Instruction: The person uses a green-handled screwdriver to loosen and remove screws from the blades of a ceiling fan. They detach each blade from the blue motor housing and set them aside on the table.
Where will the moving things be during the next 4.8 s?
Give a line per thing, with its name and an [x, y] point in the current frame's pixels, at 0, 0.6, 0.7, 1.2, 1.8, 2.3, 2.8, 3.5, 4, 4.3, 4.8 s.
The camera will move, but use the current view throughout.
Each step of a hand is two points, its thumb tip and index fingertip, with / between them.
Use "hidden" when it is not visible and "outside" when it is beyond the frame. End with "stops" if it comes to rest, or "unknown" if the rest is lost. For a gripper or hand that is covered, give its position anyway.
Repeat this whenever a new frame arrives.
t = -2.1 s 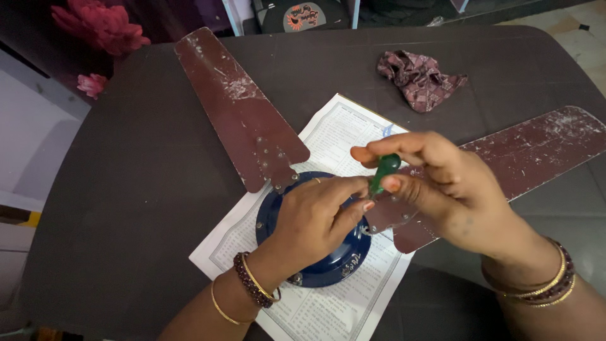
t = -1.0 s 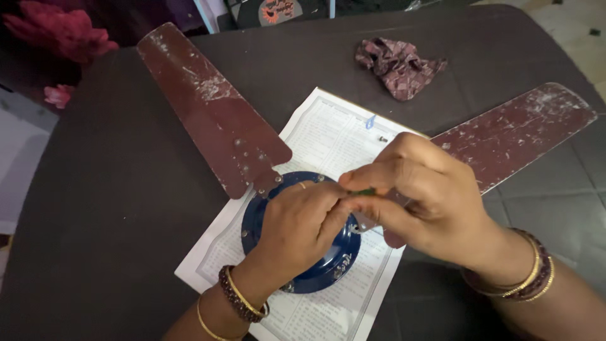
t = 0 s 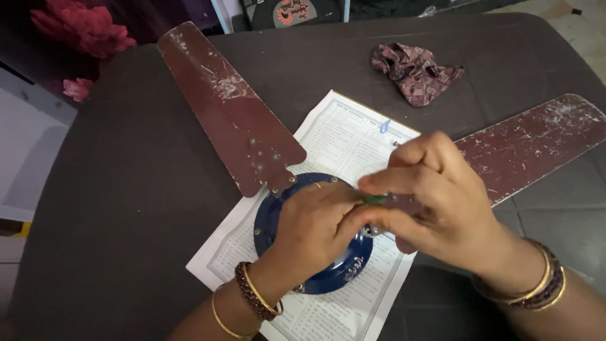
green-handled screwdriver: [373, 200] [370, 194] [370, 197] [370, 190] [370, 187] [383, 179] [370, 187] [375, 194] stops
left hand: [369, 208]/[365, 202] [369, 208]/[360, 201] [370, 206]/[361, 201] [374, 206]/[358, 204] [371, 206]/[359, 209] [369, 207]/[367, 204] [372, 206]/[357, 207] [373, 214]/[363, 211] [377, 219]/[363, 217] [375, 214]/[361, 214] [377, 218]/[367, 212]
right hand: [366, 221]/[367, 180] [382, 203]/[369, 180] [370, 215]/[366, 179] [381, 196]/[369, 170] [384, 183]/[364, 160] [373, 189]/[376, 156] [382, 185]/[362, 158] [395, 196]/[369, 167] [390, 209]/[375, 176] [380, 221]/[368, 170] [394, 194]/[366, 171]

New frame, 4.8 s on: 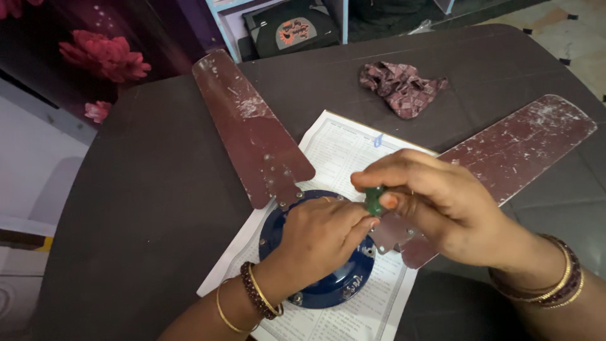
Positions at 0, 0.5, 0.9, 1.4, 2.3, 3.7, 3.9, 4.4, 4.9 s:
green-handled screwdriver: [374, 203] [349, 182] [352, 174] [351, 172] [373, 181] [351, 192] [342, 196] [345, 190] [353, 189]
scratched maroon fan blade: [492, 165] [492, 165] [492, 165] [492, 165] [492, 165] [492, 165] [496, 172] [490, 172] [473, 134]
small metal screw: hidden [368, 227] hidden hidden [397, 154] stops
left hand: [376, 223]/[366, 218] [364, 211]/[354, 207] [356, 207]/[346, 202] [355, 205]/[346, 200] [362, 209]/[357, 207] [346, 218]/[337, 212] [338, 221]/[330, 212] [340, 217]/[332, 210] [343, 213]/[340, 207]
right hand: [389, 199]/[361, 179] [398, 199]/[384, 184] [370, 231]/[374, 224] [379, 240]/[374, 222] [406, 154]/[404, 148] [405, 161]/[410, 158] [414, 168]/[424, 164] [443, 159]/[443, 158] [454, 70]/[458, 74]

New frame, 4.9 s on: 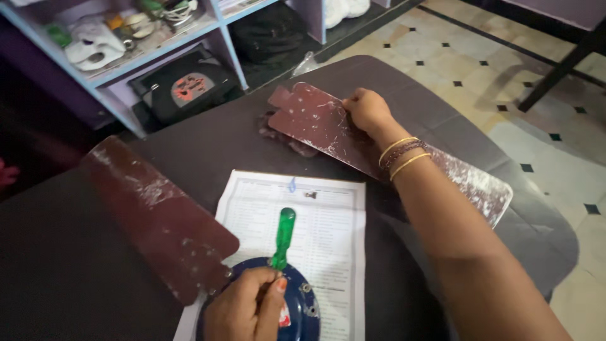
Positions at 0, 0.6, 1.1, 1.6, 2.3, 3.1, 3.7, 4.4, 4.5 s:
green-handled screwdriver: [281, 252] [260, 230] [145, 294] [174, 297] [206, 297] [159, 300] [187, 274] [217, 241] [217, 241]
scratched maroon fan blade: [379, 153] [368, 166] stops
left hand: [277, 283]/[273, 276] [266, 272]/[264, 267] [176, 320]/[173, 308] [194, 327]/[196, 305] [210, 334]/[216, 316] [161, 333]/[165, 317] [184, 314]/[194, 299] [186, 279]/[189, 268] [205, 279]/[208, 269]
right hand: [345, 102]/[350, 103] [303, 163]/[302, 157] [275, 281]/[254, 265] [300, 303]/[300, 275] [312, 181]/[305, 177] outside/[226, 293] outside/[242, 310] [212, 165]/[238, 209] [208, 176]/[230, 213]

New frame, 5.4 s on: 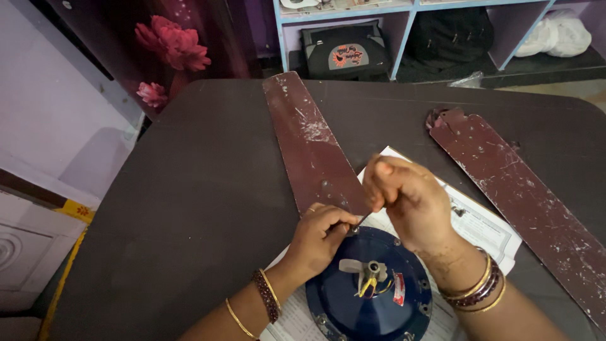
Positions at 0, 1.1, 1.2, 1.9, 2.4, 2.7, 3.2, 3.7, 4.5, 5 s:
green-handled screwdriver: [377, 201] [371, 202] [367, 196] [359, 189] [361, 193] [366, 187] [366, 201] [371, 188] [379, 194] [380, 194]
left hand: [347, 225]/[356, 220] [364, 196]/[367, 169] [358, 194]/[361, 163] [357, 203]/[365, 152] [371, 203]/[364, 160] [373, 205]/[363, 147] [369, 210]/[372, 199] [372, 210]/[362, 196] [378, 214]/[361, 203] [376, 215]/[361, 205]
right hand: [387, 167]/[399, 198] [366, 172]/[378, 167] [357, 177]/[368, 167] [352, 199]/[359, 181] [368, 199]/[357, 180] [355, 196]/[363, 173] [370, 200]/[364, 182] [364, 204]/[367, 169] [360, 206]/[369, 185] [359, 205]/[372, 183]

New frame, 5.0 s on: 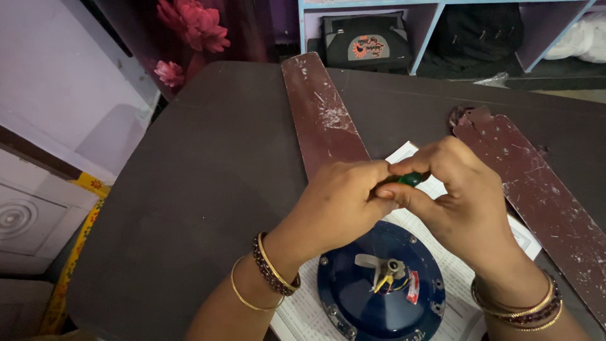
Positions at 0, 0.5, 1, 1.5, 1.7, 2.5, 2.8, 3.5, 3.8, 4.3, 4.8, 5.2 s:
green-handled screwdriver: [407, 181] [406, 181] [405, 181] [405, 173] [402, 173] [405, 176] [404, 185] [392, 181] stops
left hand: [401, 202]/[385, 192] [401, 201]/[385, 191] [399, 202]/[384, 193] [398, 195]/[387, 183] [393, 189]/[395, 149] [405, 197]/[390, 181] [405, 206]/[402, 169] [396, 200]/[387, 186] [398, 201]/[380, 188] [396, 200]/[390, 187] [403, 203]/[381, 186] [396, 199]/[393, 177]
right hand: [384, 191]/[399, 169] [383, 193]/[398, 170] [382, 193]/[398, 173] [394, 181]/[406, 165] [399, 184]/[397, 161] [386, 190]/[422, 172] [400, 187]/[409, 166] [399, 190]/[394, 157] [384, 198]/[396, 175] [396, 188]/[394, 161] [384, 194]/[396, 172] [401, 187]/[392, 156]

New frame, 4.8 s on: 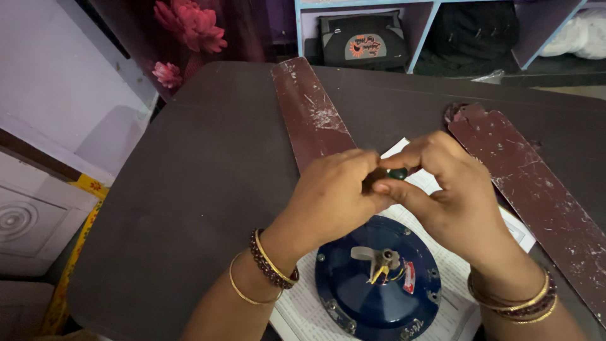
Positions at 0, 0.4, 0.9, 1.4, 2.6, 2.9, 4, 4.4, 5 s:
green-handled screwdriver: [394, 175] [390, 178] [389, 177] [385, 178] [388, 184] [388, 175] [381, 177] [379, 179] [383, 172]
small metal screw: [367, 218] [367, 218] [367, 218] [367, 218] [367, 218] [367, 218] [367, 218] [406, 200] [460, 175]
left hand: [398, 197]/[377, 181] [390, 193]/[388, 172] [400, 198]/[384, 170] [382, 197]/[380, 181] [392, 206]/[384, 178] [387, 195]/[384, 176] [385, 192]/[375, 185] [381, 195]/[367, 185] [388, 189]/[380, 180]
right hand: [378, 188]/[390, 166] [395, 181]/[385, 151] [385, 191]/[383, 160] [396, 187]/[386, 155] [391, 183]/[390, 157] [391, 183]/[387, 152] [391, 219]/[374, 200] [361, 223]/[354, 205] [467, 179]/[460, 173]

